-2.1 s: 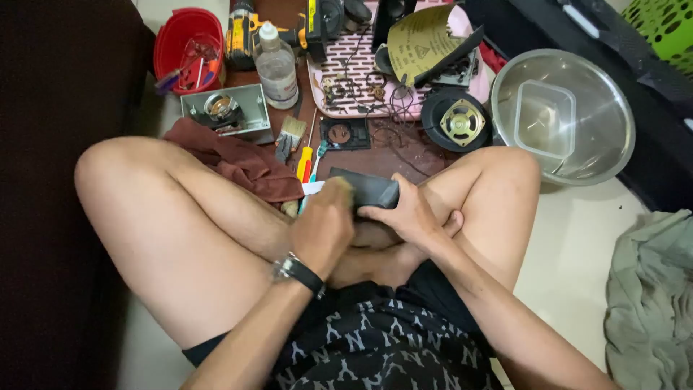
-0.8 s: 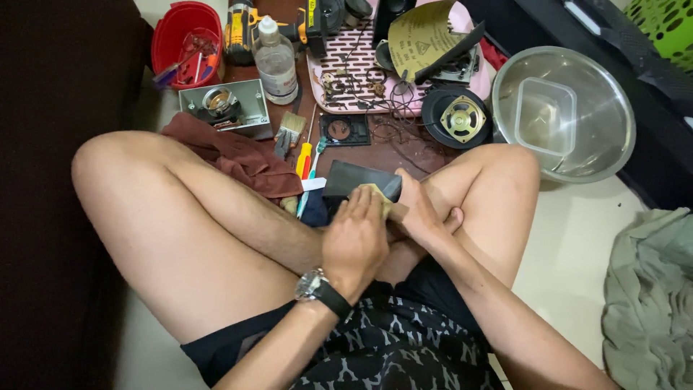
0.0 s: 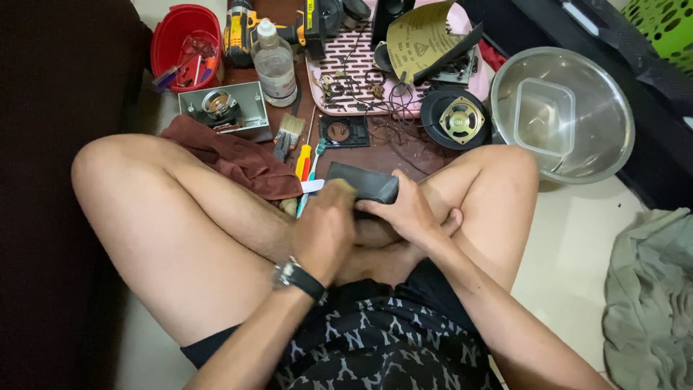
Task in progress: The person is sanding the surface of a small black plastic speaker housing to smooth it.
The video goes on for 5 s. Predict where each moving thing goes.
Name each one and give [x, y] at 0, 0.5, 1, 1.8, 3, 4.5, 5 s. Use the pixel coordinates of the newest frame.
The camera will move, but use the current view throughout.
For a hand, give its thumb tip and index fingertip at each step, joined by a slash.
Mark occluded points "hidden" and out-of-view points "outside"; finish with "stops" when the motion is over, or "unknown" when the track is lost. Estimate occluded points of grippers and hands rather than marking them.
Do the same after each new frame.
small folded piece of sandpaper: [341, 188] [342, 188] [345, 189] [343, 186] [379, 191] [356, 179] [341, 175]
left hand: [349, 205]/[352, 193] [355, 202]/[355, 192] [356, 205]/[357, 192] [353, 203]/[352, 197] [387, 211]/[383, 190] [361, 195]/[363, 188] [345, 199]/[350, 189]
right hand: [361, 202]/[388, 192] [362, 200]/[391, 189] [359, 197]/[389, 189] [358, 200]/[388, 191] [376, 199]/[390, 192] [360, 203]/[387, 195] [358, 203]/[388, 193]

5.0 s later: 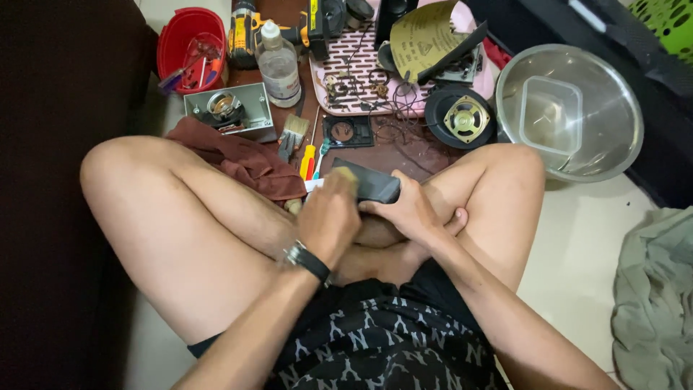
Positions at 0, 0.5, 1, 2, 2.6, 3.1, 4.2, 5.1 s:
black plastic speaker housing: [366, 183] [360, 182] [359, 177] [367, 187] [353, 189] [380, 165] [364, 181] [364, 185]
small folded piece of sandpaper: [343, 175] [371, 190] [375, 179] [343, 166] [355, 199] [312, 177] [318, 179] [394, 189]
left hand: [348, 200]/[353, 189] [376, 216]/[376, 195] [377, 202]/[376, 181] [352, 184]/[348, 176] [363, 222]/[360, 196] [315, 184]/[316, 166] [316, 186]/[325, 197] [398, 210]/[397, 193]
right hand: [361, 204]/[391, 194] [372, 207]/[392, 197] [368, 204]/[391, 194] [359, 208]/[389, 197] [360, 215]/[388, 199] [398, 153]/[406, 161] [375, 211]/[367, 213] [367, 211]/[370, 189]

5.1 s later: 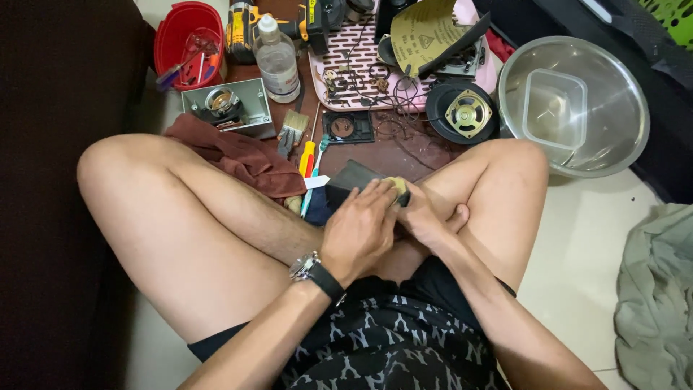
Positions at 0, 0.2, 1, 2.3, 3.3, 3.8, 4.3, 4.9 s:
black plastic speaker housing: [365, 183] [367, 193] [374, 195] [371, 194] [358, 181] [370, 192] [358, 182] [368, 194]
small folded piece of sandpaper: [395, 187] [343, 172] [357, 174] [357, 167] [385, 179] [352, 164] [375, 174] [352, 163]
left hand: [399, 209]/[398, 191] [350, 193]/[351, 179] [368, 191]/[362, 184] [362, 189]/[355, 172] [384, 201]/[379, 181] [358, 179]/[350, 169] [380, 197]/[371, 182] [359, 177]/[349, 163]
right hand: [367, 209]/[371, 187] [361, 214]/[376, 199] [368, 214]/[379, 204] [361, 214]/[375, 206] [365, 212]/[374, 207] [361, 216]/[376, 209] [366, 210]/[379, 209] [357, 218]/[371, 209]

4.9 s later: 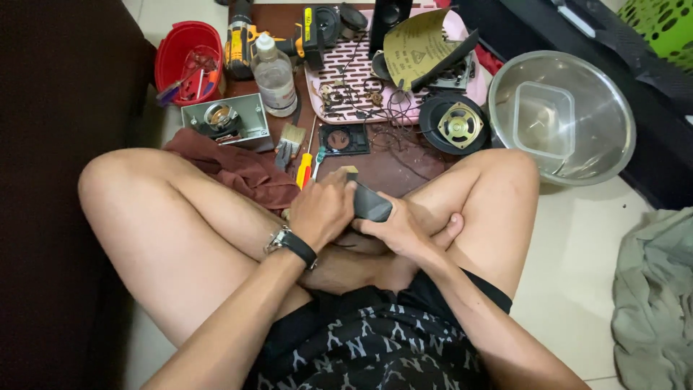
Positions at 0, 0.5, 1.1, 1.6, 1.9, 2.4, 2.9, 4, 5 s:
black plastic speaker housing: [365, 203] [354, 191] [361, 199] [356, 195] [356, 195] [355, 193] [357, 198] stops
small folded piece of sandpaper: [349, 172] [375, 190] [342, 182] [367, 203] [356, 196] [368, 196] [337, 180] [340, 178] [350, 186]
left hand: [355, 185]/[346, 172] [379, 211]/[374, 195] [350, 202]/[341, 192] [375, 229]/[369, 209] [362, 220]/[358, 219] [369, 217]/[361, 214] [344, 197]/[332, 189] [347, 197]/[340, 183] [351, 201]/[345, 192]

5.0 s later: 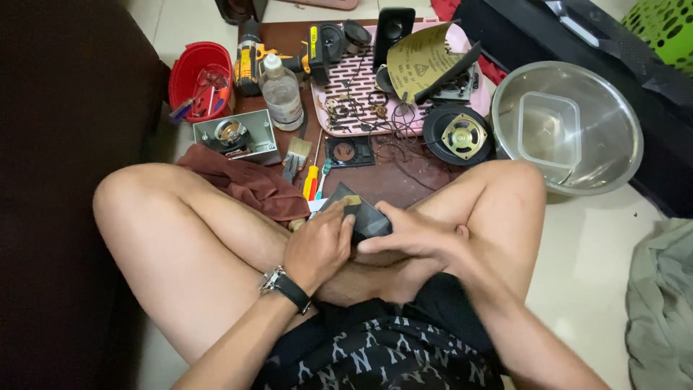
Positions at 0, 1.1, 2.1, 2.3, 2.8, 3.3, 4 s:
small folded piece of sandpaper: [352, 203] [352, 190] [351, 188] [352, 190] [349, 197] stops
small metal-framed speaker driver: [386, 80] [386, 80] [389, 92] [385, 102] [384, 135] [381, 142] [367, 128]
large curled yellow-backed sandpaper sheet: [426, 63] [450, 59] [458, 74] stops
left hand: [353, 217]/[348, 207] [352, 201]/[349, 202] [350, 199]/[348, 207] [350, 200]/[347, 214] [348, 207]/[345, 222] stops
right hand: [356, 248]/[370, 226] [406, 84]/[406, 78] [404, 92]/[407, 85] [399, 110]/[397, 99] [394, 145]/[397, 134] [400, 141]/[396, 137] [381, 126]/[383, 130]

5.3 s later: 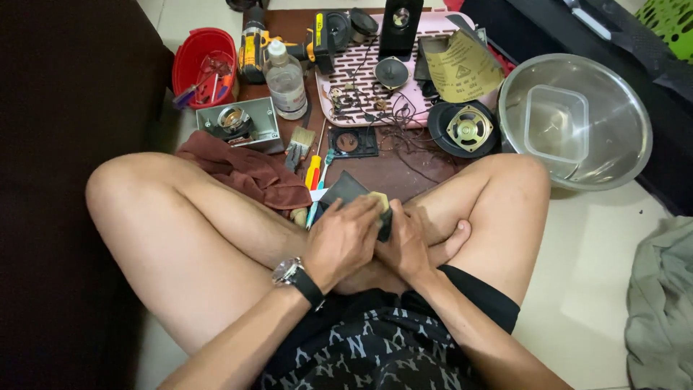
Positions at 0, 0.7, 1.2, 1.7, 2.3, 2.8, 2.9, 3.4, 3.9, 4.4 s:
small folded piece of sandpaper: [378, 202] [376, 211] [344, 193] [345, 196] [367, 194] [343, 176] [371, 190] [366, 196] [349, 180] [367, 191]
left hand: [380, 223]/[385, 205] [377, 239]/[379, 219] [360, 216]/[354, 203] [351, 217]/[350, 216] [366, 215]/[364, 207] [352, 193]/[347, 181] [378, 212]/[373, 194] [368, 219]/[366, 209] [359, 196]/[352, 185] [371, 217]/[370, 204]
right hand: [369, 235]/[388, 216] [366, 233]/[389, 216] [353, 231]/[381, 213] [358, 229]/[386, 214] [363, 230]/[388, 208] [358, 228]/[384, 212] [362, 238]/[392, 192] [362, 231]/[383, 212] stops

